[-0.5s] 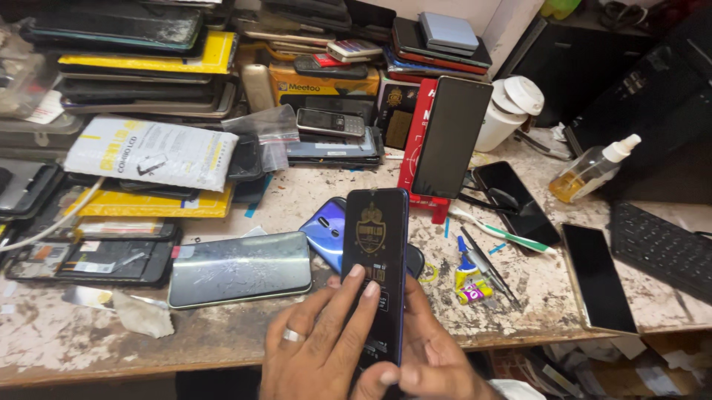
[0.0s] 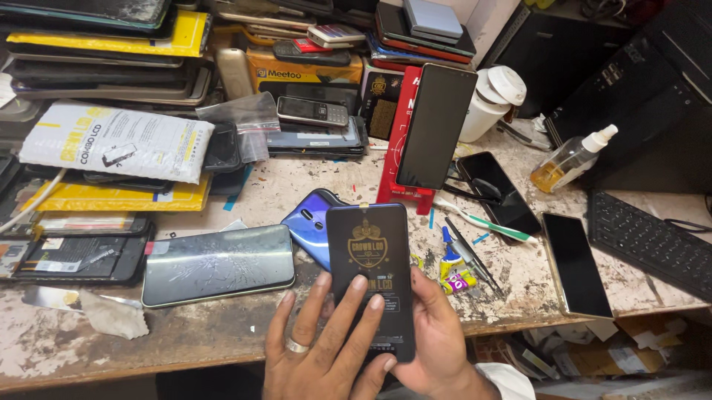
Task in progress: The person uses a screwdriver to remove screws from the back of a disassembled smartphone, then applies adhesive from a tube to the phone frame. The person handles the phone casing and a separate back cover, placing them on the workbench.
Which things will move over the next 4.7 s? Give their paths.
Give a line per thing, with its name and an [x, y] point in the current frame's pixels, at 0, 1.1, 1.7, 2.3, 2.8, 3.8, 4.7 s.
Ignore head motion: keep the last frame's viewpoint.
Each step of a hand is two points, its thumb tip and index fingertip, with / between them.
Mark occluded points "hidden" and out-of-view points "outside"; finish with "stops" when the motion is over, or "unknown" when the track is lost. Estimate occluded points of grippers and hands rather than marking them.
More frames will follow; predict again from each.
smartphone with black and gold Crown LCD screen film: [370, 282] [442, 274] [431, 284] [429, 285] [463, 249] [426, 286] [429, 282]
left hand: [391, 355]/[374, 303] [351, 333]/[340, 287] [336, 346]/[326, 298] [343, 339]/[337, 298] [377, 314]/[370, 280] [337, 351]/[334, 311] [350, 348]/[346, 308]
right hand: [417, 270]/[371, 264] [484, 265]/[425, 245] [473, 275]/[409, 256] [475, 276]/[409, 260] [488, 235]/[433, 213] [473, 275]/[400, 264] [473, 270]/[407, 255]

